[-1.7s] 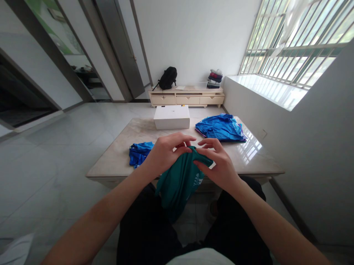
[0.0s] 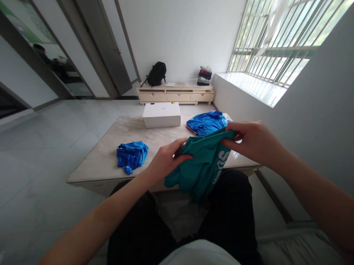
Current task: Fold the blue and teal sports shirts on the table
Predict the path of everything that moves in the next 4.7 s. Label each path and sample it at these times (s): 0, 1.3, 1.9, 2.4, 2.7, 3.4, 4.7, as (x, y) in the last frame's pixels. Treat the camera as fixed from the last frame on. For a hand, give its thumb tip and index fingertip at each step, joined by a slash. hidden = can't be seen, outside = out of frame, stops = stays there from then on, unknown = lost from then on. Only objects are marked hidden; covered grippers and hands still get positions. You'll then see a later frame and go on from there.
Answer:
teal sports shirt: (202, 163) (205, 108) (209, 110) (205, 149) (196, 140) (196, 145) (207, 118)
left hand: (190, 156)/(189, 146) (197, 43)/(192, 52) (202, 116)/(201, 116) (195, 148)/(197, 148) (186, 122)/(186, 121) (196, 132)/(194, 133) (195, 125)/(196, 125)
right hand: (224, 141)/(227, 142) (237, 41)/(242, 42) (238, 114)/(237, 114) (230, 152)/(229, 150) (210, 123)/(210, 116) (199, 131)/(199, 130) (210, 128)/(210, 125)

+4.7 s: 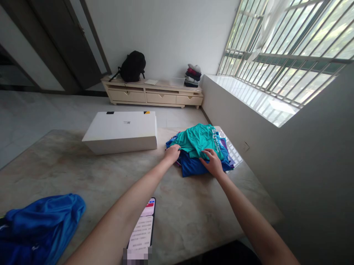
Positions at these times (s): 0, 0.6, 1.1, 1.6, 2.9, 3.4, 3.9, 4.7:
teal sports shirt: (198, 139) (197, 142) (202, 148) stops
blue sports shirt with white lettering: (41, 228) (41, 228) (20, 243) (38, 240) hidden outside hidden hidden
left hand: (180, 150)/(182, 149) (116, 198)/(121, 193) (82, 219)/(83, 210) (49, 237)/(45, 230) unknown
right hand: (201, 156)/(202, 150) (208, 158)/(206, 155) (199, 165)/(203, 154) (212, 207)/(212, 193) outside outside outside unknown

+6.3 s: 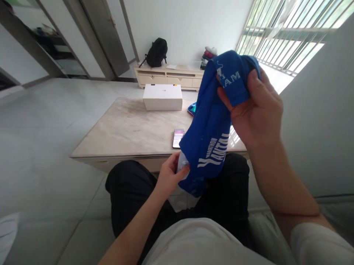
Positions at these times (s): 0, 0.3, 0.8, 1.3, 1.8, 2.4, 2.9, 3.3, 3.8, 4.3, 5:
blue sports shirt with white lettering: (210, 132) (211, 147) (197, 166) (175, 190) (186, 171) (211, 163) (202, 162) (188, 164) (182, 164) (180, 169) (183, 173)
left hand: (192, 164)/(186, 152) (176, 174)/(173, 173) (167, 177)/(166, 163) (172, 183)/(174, 172) (168, 175)/(171, 165) (184, 170)/(186, 158) (180, 157)/(179, 162) (168, 144)/(165, 143) (184, 143)/(181, 150) (189, 155)/(182, 153) (183, 161)/(184, 159)
right hand: (249, 71)/(243, 60) (259, 96)/(258, 89) (244, 138)/(248, 130) (189, 189)/(186, 187) (209, 149)/(204, 150) (206, 149)/(207, 148) (214, 133)/(214, 132) (213, 131)/(213, 131) (185, 146)/(188, 149) (185, 154)/(182, 153) (192, 157)/(192, 143)

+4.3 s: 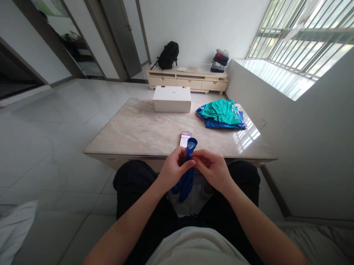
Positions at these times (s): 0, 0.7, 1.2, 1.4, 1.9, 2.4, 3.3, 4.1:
blue sports shirt with white lettering: (186, 175) (190, 179) (193, 177) (197, 175) (201, 168) (204, 157) outside (222, 132)
left hand: (197, 161)/(189, 158) (190, 166)/(191, 165) (188, 159)/(193, 159) (189, 160)/(192, 152) (185, 166)/(184, 164) (178, 152)/(177, 151) outside (203, 130)/(202, 133)
right hand: (192, 160)/(189, 158) (199, 163)/(200, 148) (197, 160)/(199, 157) (202, 154)/(204, 151) (211, 147)/(210, 144) (227, 137)/(228, 134) outside (243, 120)/(243, 120)

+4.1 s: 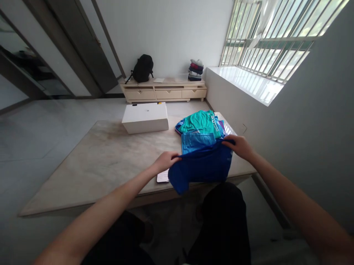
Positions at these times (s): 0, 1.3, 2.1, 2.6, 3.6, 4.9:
blue sports shirt with white lettering: (202, 158) (199, 124) stops
left hand: (181, 158)/(181, 161) (194, 109)/(193, 105) (161, 157)/(164, 154) (106, 185)/(108, 184) (124, 186)/(127, 184) (138, 182)/(140, 181)

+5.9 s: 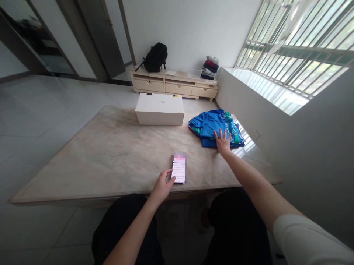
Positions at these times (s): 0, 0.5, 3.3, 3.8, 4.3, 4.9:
teal sports shirt: (235, 132) (235, 132) (199, 102) (109, 143) (115, 139) (115, 139)
blue sports shirt with white lettering: (213, 124) (213, 124) (142, 79) (70, 158) (79, 150) (85, 142)
stack of folded blue and purple shirts: (213, 141) (213, 141) (155, 110) (80, 172) (84, 157) (84, 157)
left hand: (175, 176)/(173, 171) (176, 175)/(178, 175) (136, 91)/(149, 78) (81, 194)/(87, 193) (117, 160)/(108, 146) (112, 172)/(111, 176)
right hand: (218, 141)/(214, 131) (217, 136)/(211, 129) (145, 103)/(123, 64) (113, 195)/(95, 180) (185, 209)/(178, 201) (194, 216)/(186, 206)

